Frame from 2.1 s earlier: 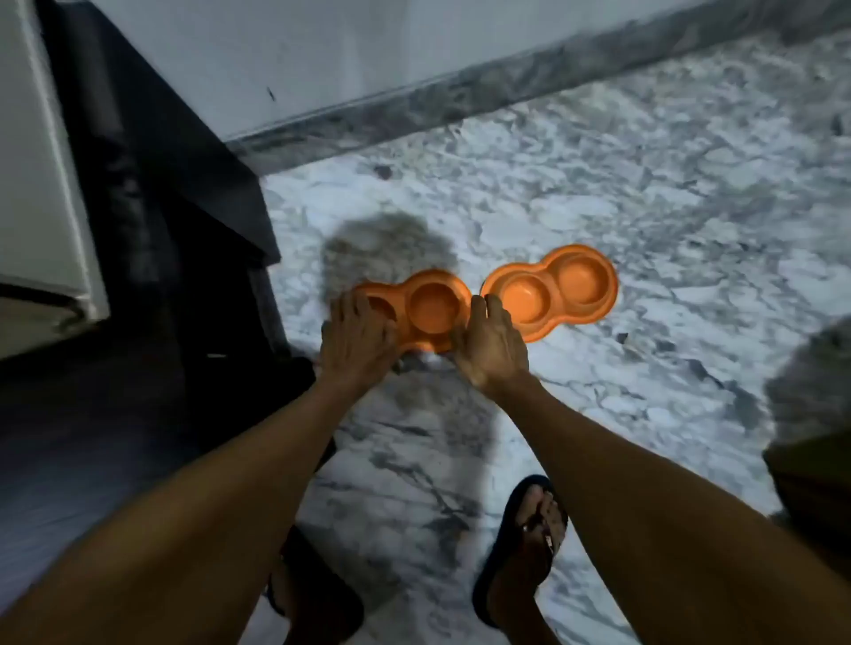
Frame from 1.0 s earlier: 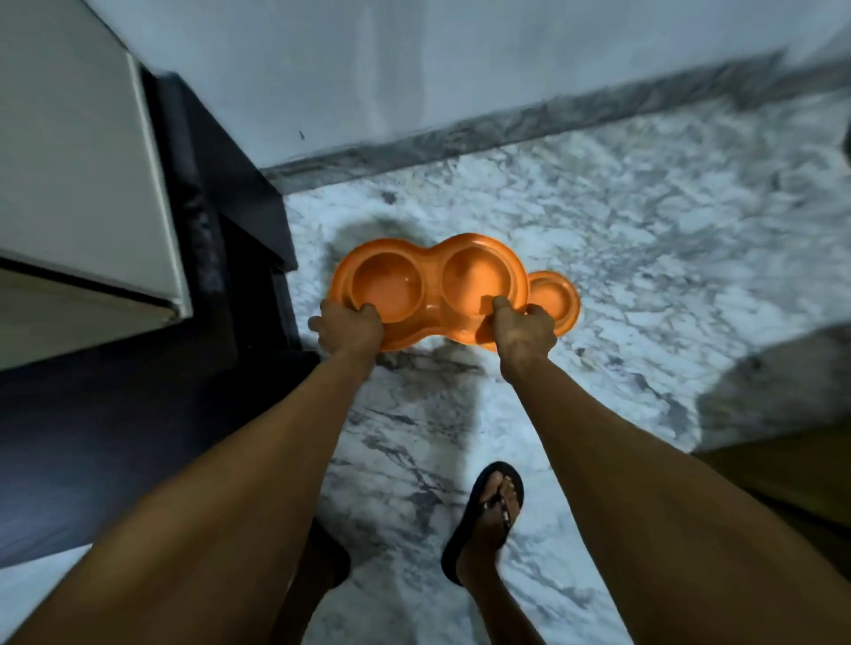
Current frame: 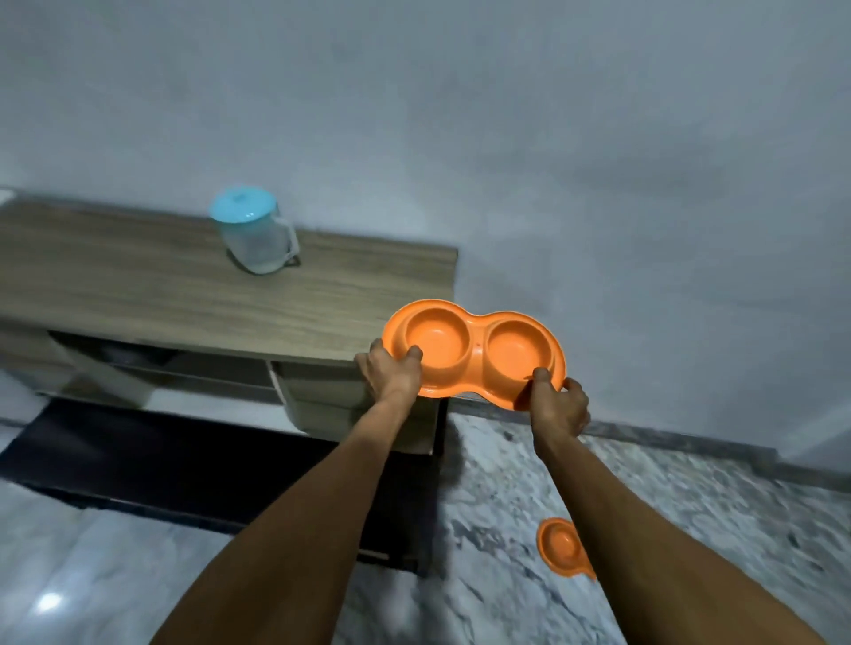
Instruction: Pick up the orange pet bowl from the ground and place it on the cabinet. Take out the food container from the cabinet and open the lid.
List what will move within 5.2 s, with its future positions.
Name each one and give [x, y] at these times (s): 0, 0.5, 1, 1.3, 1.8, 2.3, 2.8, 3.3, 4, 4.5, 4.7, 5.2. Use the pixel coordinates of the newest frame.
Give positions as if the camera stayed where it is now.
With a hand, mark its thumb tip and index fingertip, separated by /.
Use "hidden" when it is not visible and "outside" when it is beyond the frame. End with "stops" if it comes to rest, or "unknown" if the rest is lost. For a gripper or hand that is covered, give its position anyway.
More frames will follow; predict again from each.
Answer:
orange double pet bowl: [475, 352] [242, 320] [163, 288] [167, 280] [174, 282] stops
clear plastic food container: hidden hidden hidden hidden hidden hidden [98, 352] [98, 352] [106, 365] outside outside outside
clip-on container lid with sticker: hidden hidden hidden hidden hidden hidden [90, 345] [90, 345] [98, 352] outside outside outside
left hand: [414, 344]/[386, 342] [171, 321]/[156, 327] [101, 287]/[94, 302] [108, 271]/[106, 283] [120, 268]/[114, 285] [45, 270]/[48, 282] outside [81, 344]/[92, 346] [92, 354]/[103, 359] outside outside outside
right hand: [547, 368]/[553, 379] [298, 322]/[317, 332] [207, 283]/[230, 299] [208, 277]/[231, 292] [207, 280]/[230, 302] [163, 304]/[195, 319] [94, 384]/[107, 393] [147, 359]/[156, 364] [136, 361]/[148, 362] [34, 395]/[51, 394] outside/[15, 370] [11, 251]/[26, 255]

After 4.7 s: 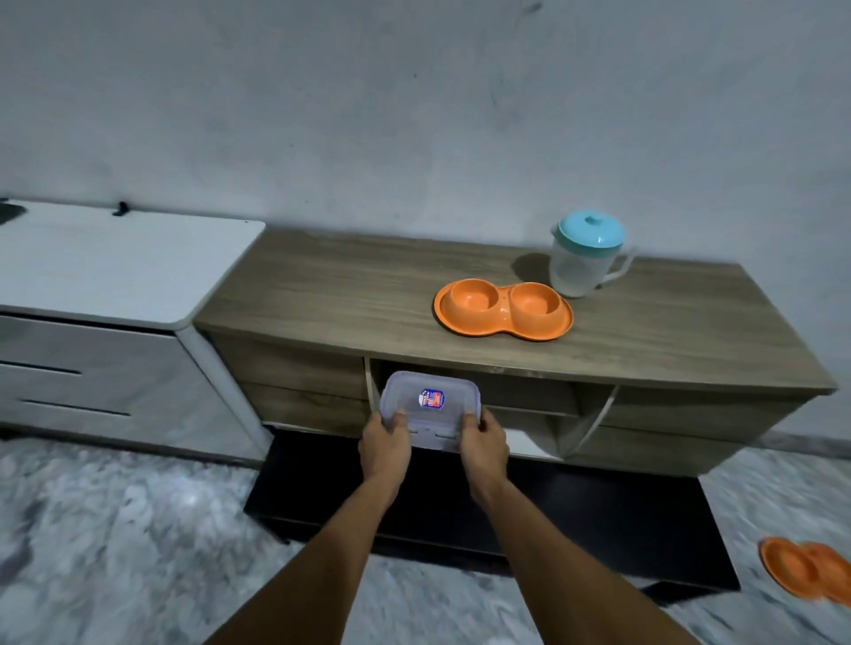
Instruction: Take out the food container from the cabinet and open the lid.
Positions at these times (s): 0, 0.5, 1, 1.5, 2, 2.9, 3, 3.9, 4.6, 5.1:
clear plastic food container: [431, 424] [403, 297] [383, 275] [387, 281] [389, 284] [393, 285] [393, 285] [386, 284] [387, 273] [390, 277]
clip-on container lid with sticker: [431, 400] [403, 277] [384, 259] [388, 267] [391, 271] [394, 276] [394, 275] [395, 281] [399, 224] [408, 258]
left hand: [400, 411]/[395, 414] [376, 289]/[378, 297] [364, 274]/[365, 275] [390, 267]/[356, 255] [402, 279]/[363, 252] [402, 278]/[370, 262] [402, 281]/[367, 262] [366, 269]/[367, 267] [359, 270]/[370, 281] [363, 277]/[368, 281]
right hand: [467, 413]/[460, 407] [434, 285]/[429, 288] [412, 271]/[411, 272] [433, 261]/[431, 272] [430, 255]/[428, 272] [388, 246]/[401, 264] [397, 246]/[408, 263] [421, 253]/[438, 269] [427, 221]/[429, 222] [431, 249]/[433, 256]

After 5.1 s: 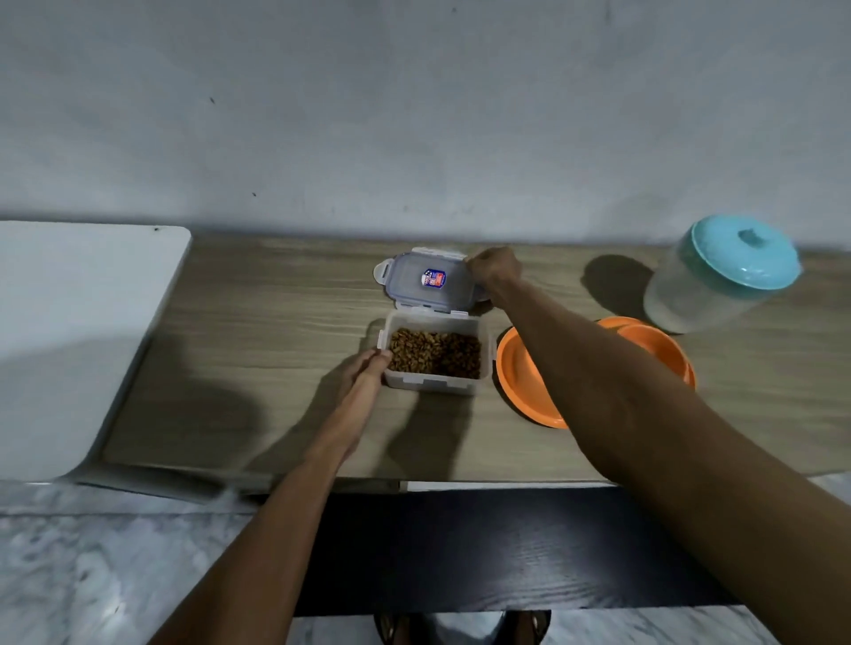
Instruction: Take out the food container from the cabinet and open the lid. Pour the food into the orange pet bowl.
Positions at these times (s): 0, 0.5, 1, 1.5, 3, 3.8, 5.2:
clear plastic food container: [436, 352] [435, 356] [456, 332] [657, 311] [648, 338] [657, 341] [550, 276]
left hand: [388, 351]/[391, 347] [388, 352]/[390, 347] [379, 333]/[399, 346] [559, 407]/[529, 348] [543, 411]/[515, 340] [549, 416]/[514, 343] [543, 413]/[507, 341]
right hand: [466, 263]/[470, 274] [468, 333]/[489, 340] [496, 310]/[493, 319] [687, 276]/[709, 299] [640, 326]/[691, 321] [656, 325]/[706, 322] [592, 250]/[589, 259]

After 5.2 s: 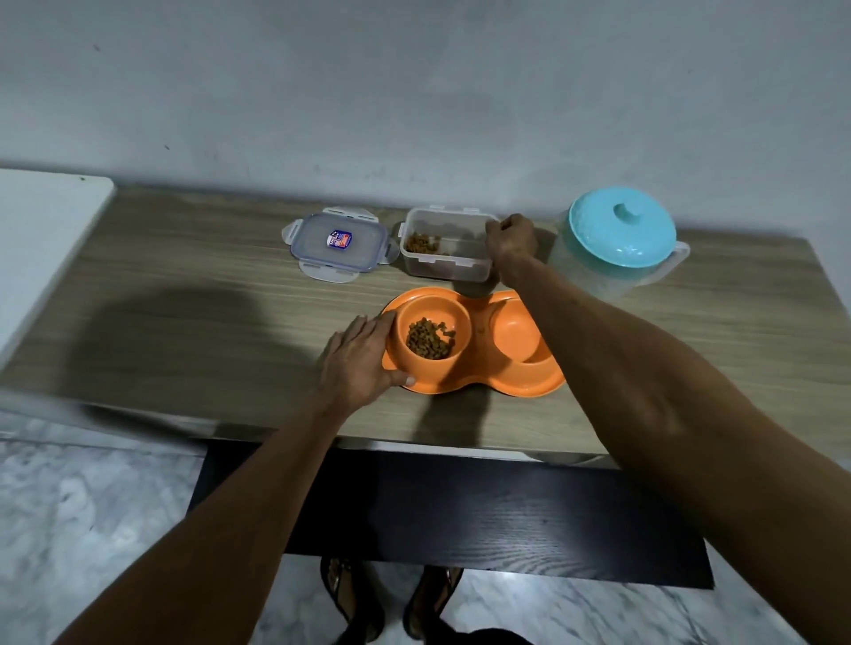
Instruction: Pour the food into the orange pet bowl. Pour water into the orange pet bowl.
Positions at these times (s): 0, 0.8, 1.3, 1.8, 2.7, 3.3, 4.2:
water pitcher with blue lid: [613, 246] [613, 246] [605, 249] [600, 255] [617, 285] [624, 283] [626, 283]
left hand: [414, 378]/[391, 306] [487, 367]/[467, 294] [525, 365]/[491, 301] [522, 365]/[492, 301] stops
right hand: [492, 220]/[494, 230] [627, 196]/[607, 214] [694, 231]/[666, 236] [660, 226]/[663, 243] [657, 225]/[679, 248] [662, 222]/[687, 244] [666, 220]/[689, 241]

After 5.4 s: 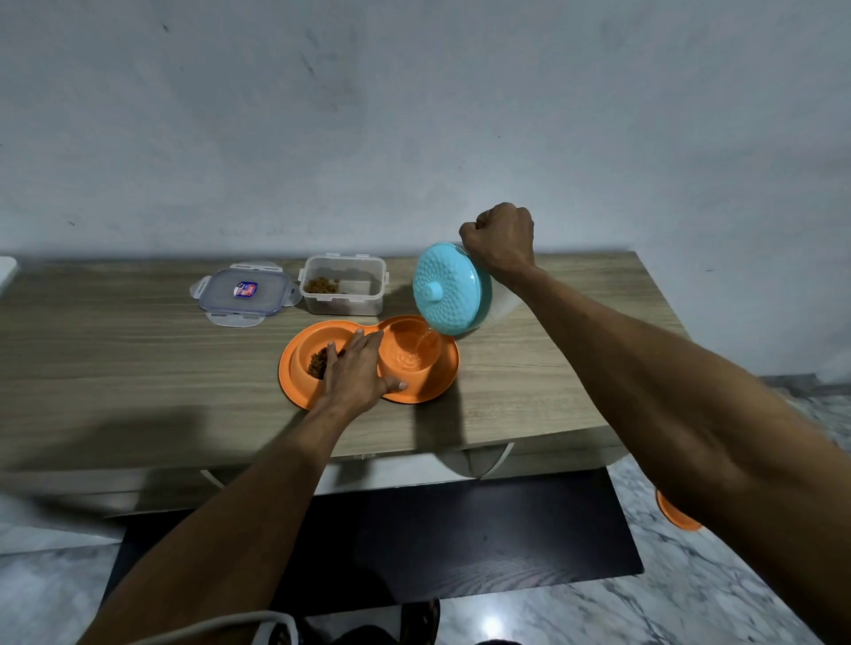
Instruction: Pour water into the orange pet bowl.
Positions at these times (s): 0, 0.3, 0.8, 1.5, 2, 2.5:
water pitcher with blue lid: [464, 287] [463, 286] [468, 290] [478, 277] stops
left hand: [407, 378]/[378, 323] [406, 379]/[378, 324] [406, 378]/[378, 324] [406, 378]/[378, 327] [405, 378]/[378, 328] [310, 354]/[271, 361]
right hand: [479, 229]/[494, 245] [477, 228]/[492, 243] [488, 242]/[504, 253] [514, 257]/[517, 262] [549, 256]/[526, 271] [445, 336]/[469, 351]

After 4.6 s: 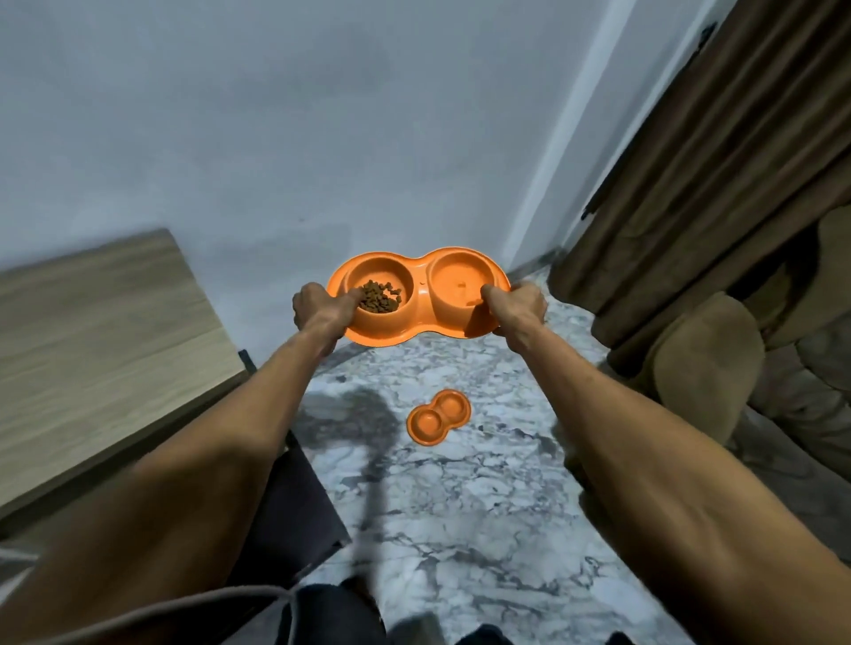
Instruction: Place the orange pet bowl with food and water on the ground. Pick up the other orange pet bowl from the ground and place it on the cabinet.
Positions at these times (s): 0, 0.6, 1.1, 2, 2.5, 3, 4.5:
orange double pet bowl: [419, 295] [398, 359] [368, 422] [366, 438] stops
orange double pet bowl: [439, 416] [439, 416] [439, 416] [439, 416] [438, 420] [437, 409] [168, 361]
left hand: [361, 289]/[341, 309] [365, 368]/[360, 379] [345, 432]/[342, 443] [346, 440]/[331, 452] [424, 422]/[407, 437] [425, 419]/[425, 422] [51, 429]/[39, 454]
right hand: [479, 286]/[499, 294] [434, 346]/[446, 344] [394, 410]/[403, 407] [396, 416]/[405, 414] [458, 400]/[467, 397] [464, 394]/[471, 392] [250, 309]/[284, 295]

